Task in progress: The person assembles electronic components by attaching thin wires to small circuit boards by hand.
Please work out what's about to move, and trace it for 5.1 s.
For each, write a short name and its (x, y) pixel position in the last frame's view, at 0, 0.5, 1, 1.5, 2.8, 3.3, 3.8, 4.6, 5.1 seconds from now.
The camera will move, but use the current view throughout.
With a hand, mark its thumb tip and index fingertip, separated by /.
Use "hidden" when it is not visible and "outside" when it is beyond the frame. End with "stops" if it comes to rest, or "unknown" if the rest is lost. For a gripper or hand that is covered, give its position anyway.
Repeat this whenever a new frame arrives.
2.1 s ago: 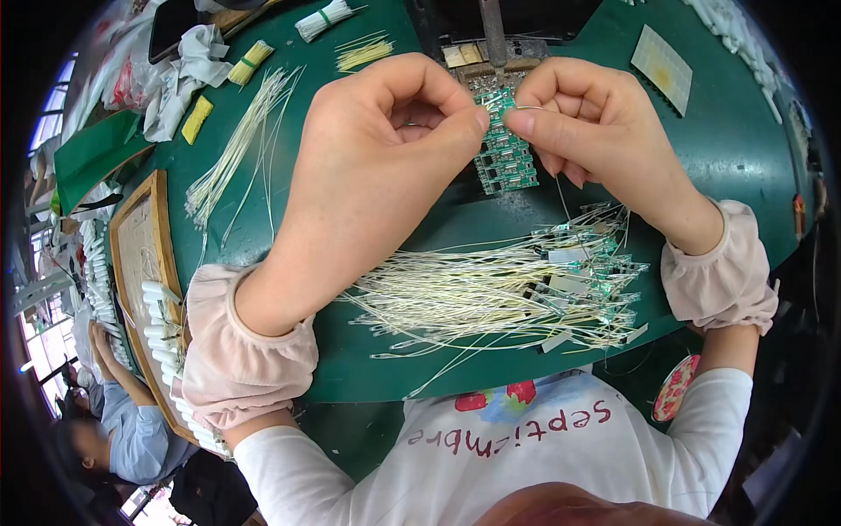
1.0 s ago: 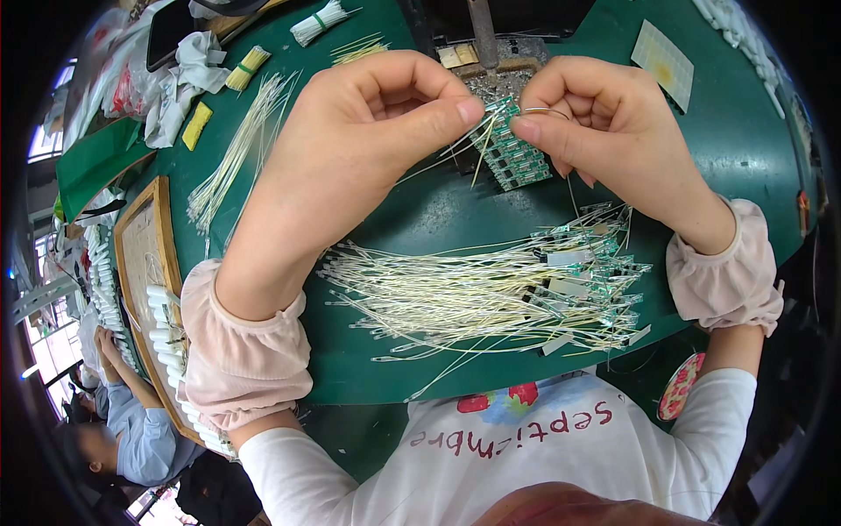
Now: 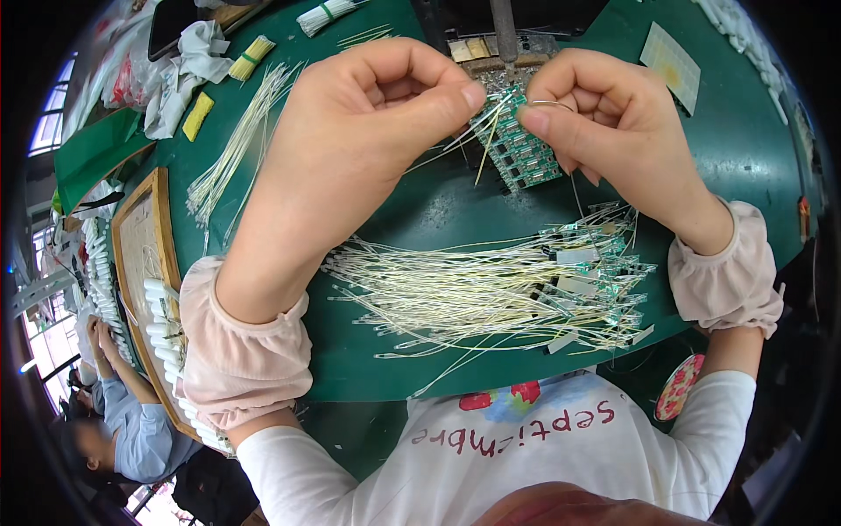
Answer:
green circuit board panel: (522, 145) (542, 181) (622, 295) (651, 447) (725, 236) (723, 228) stops
thin solder wire: (576, 191) (629, 287) (663, 385) (675, 462) (702, 291) (696, 281) (700, 275) stops
small circuit board with attached wires: (507, 97) (517, 132) (603, 245) (660, 436) hidden hidden hidden hidden hidden
left hand: (475, 93)/(475, 95) (483, 168)/(482, 125) (573, 287)/(547, 259) (636, 468)/(619, 439) (575, 266)/(573, 247) unknown
right hand: (529, 118)/(537, 116) (550, 158)/(555, 150) (648, 289)/(653, 265) (676, 438)/(684, 416) (743, 240)/(738, 235) (742, 235)/(738, 227) stops

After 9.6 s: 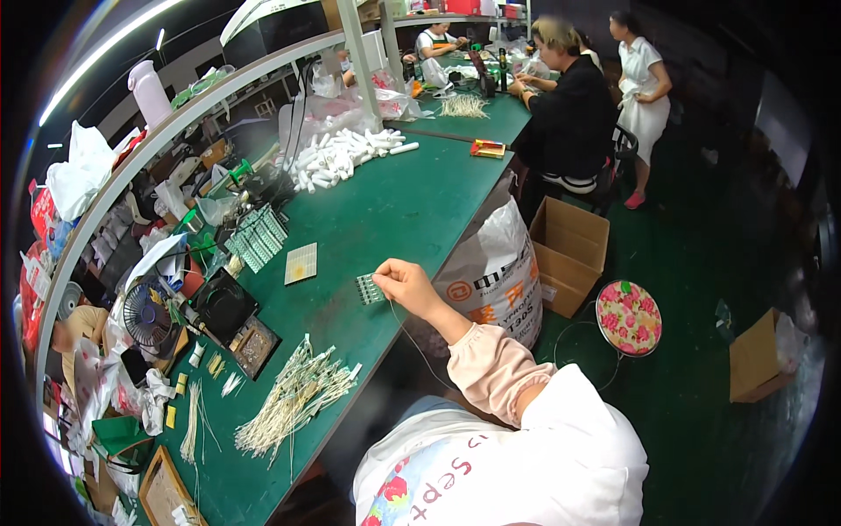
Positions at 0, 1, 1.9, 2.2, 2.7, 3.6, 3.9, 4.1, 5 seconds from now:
green circuit board panel: (369, 288) (370, 289) (369, 288) (369, 288) (366, 290) (365, 291) (378, 274) (336, 289) (257, 370)
thin solder wire: (399, 322) (400, 321) (398, 322) (397, 319) (397, 322) (383, 316) (378, 313) (374, 311) (284, 347)
right hand: (376, 279)/(377, 283) (377, 278)/(379, 283) (374, 278)/(375, 281) (374, 278)/(377, 283) (372, 279)/(375, 285) (372, 281)/(375, 285) (382, 265)/(382, 270) (340, 270)/(343, 274) (252, 362)/(259, 361)

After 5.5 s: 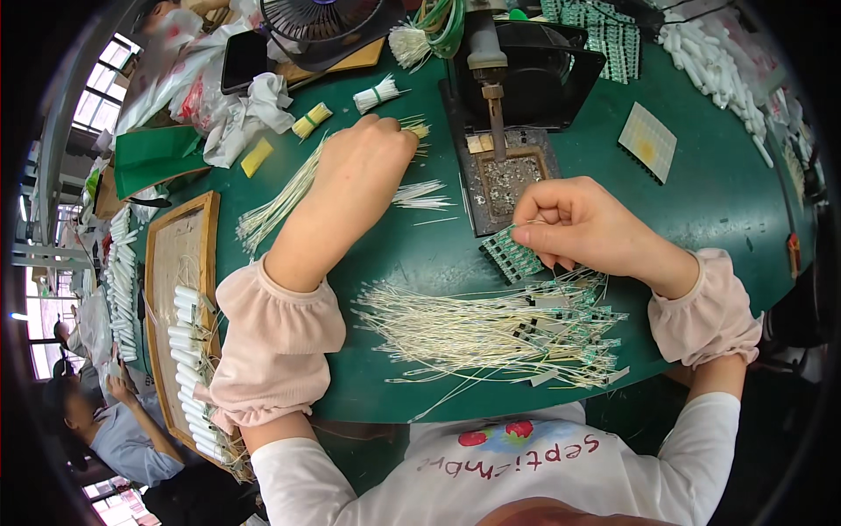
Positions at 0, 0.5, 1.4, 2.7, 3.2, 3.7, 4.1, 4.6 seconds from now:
green circuit board panel: (513, 254) (506, 239) (511, 243) (508, 231) (508, 231) (502, 210) (504, 198) (505, 200)
thin solder wire: (579, 277) (550, 274) (550, 275) (550, 262) (550, 264) (548, 249) (545, 239) (545, 241)
short yellow wire: hidden (473, 206) (495, 220) (499, 212) (497, 212) (491, 193) (493, 180) (493, 181)
left hand: (391, 158)/(397, 155) (448, 209)/(455, 196) (486, 241)/(483, 237) (486, 229)/(483, 226) (491, 232)/(486, 226) (481, 211)/(480, 207) (481, 200)/(480, 193) (481, 201)/(481, 193)
right hand: (517, 237)/(526, 242) (519, 225)/(524, 229) (520, 224)/(526, 230) (520, 219)/(531, 218) (521, 222)/(530, 219) (532, 185)/(539, 189) (529, 177)/(540, 177) (527, 180)/(538, 177)

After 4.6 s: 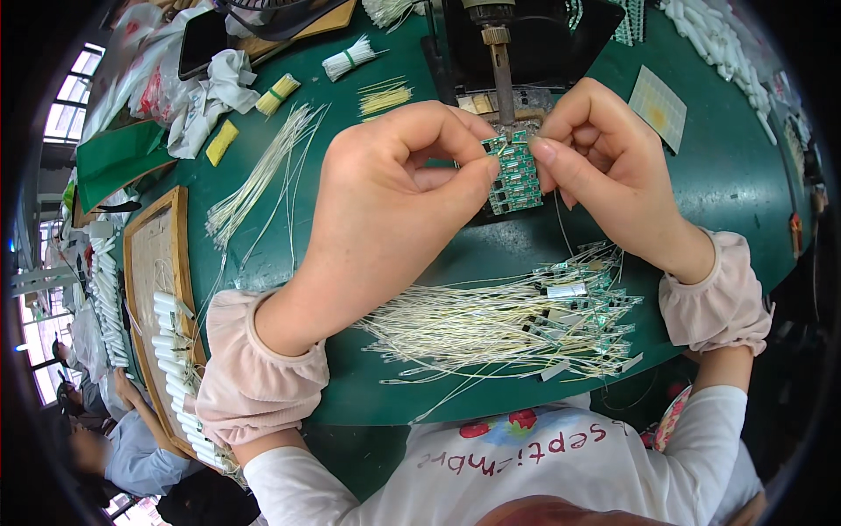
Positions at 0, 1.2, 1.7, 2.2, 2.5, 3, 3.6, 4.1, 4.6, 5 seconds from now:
green circuit board panel: (513, 174) (514, 212) (511, 215) (510, 213) (510, 202) (512, 210) (504, 195) (504, 183) stops
thin solder wire: (562, 224) (553, 246) (562, 250) (561, 248) (561, 243) (559, 249) (552, 235) stops
short yellow wire: (498, 150) (487, 210) (489, 218) (488, 215) (486, 205) hidden hidden hidden hidden hidden
short white wire: hidden hidden hidden hidden (471, 175) (508, 187) (453, 183) (445, 175) stops
left hand: (483, 175)/(482, 165) (480, 213)/(477, 197) (418, 206)/(420, 198) (420, 202)/(421, 194) (450, 180)/(452, 170) (479, 191)/(473, 187) (489, 178)/(481, 170) (484, 164)/(478, 159) stops
right hand: (541, 149)/(552, 145) (519, 198)/(528, 195) (523, 203)/(533, 204) (522, 200)/(534, 201) (523, 191)/(534, 192) (522, 197)/(532, 196) (540, 160)/(543, 163) (536, 147)/(543, 146) (537, 147)/(544, 147) (525, 162)/(528, 159)

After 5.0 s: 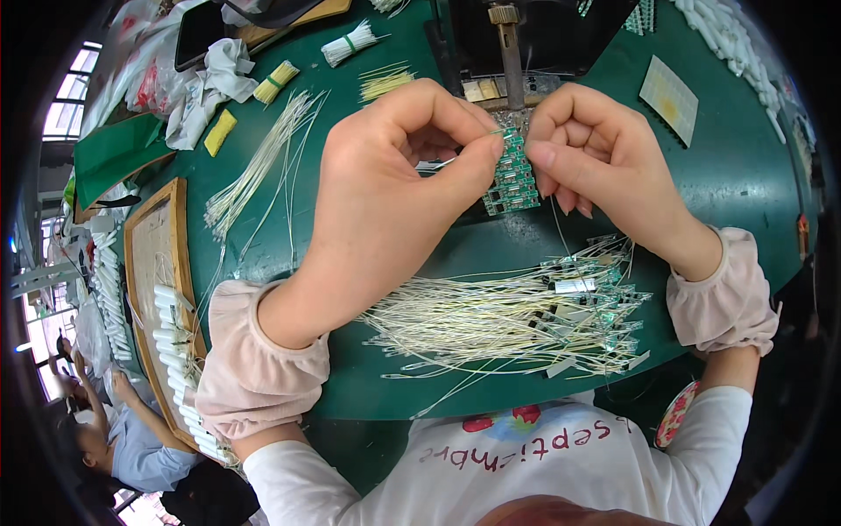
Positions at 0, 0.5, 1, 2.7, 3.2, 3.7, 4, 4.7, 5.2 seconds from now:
green circuit board panel: (513, 174) (515, 174) (513, 189) hidden (508, 212) (510, 200) (520, 186) (519, 188) (523, 172)
thin solder wire: (559, 226) (563, 230) (565, 237) hidden (563, 257) (565, 245) (573, 235) (582, 233) hidden
short yellow wire: hidden hidden hidden hidden (484, 215) (486, 204) (483, 197) (491, 200) hidden
short white wire: (447, 162) (443, 164) (458, 171) hidden (476, 201) (477, 189) (478, 189) (480, 187) hidden
long white wire: hidden hidden hidden (335, 201) (341, 185) (359, 191) (372, 195) (410, 209) (411, 189)
left hand: (491, 150)/(481, 146) (492, 148)/(482, 144) (493, 166)/(485, 157) (316, 220)/(308, 211) (323, 192)/(313, 183) (401, 180)/(394, 176) (494, 171)/(479, 163) (490, 164)/(481, 163) (492, 134)/(483, 137)
right hand: (535, 150)/(538, 147) (540, 158)/(542, 158) (528, 169)/(530, 173) unknown

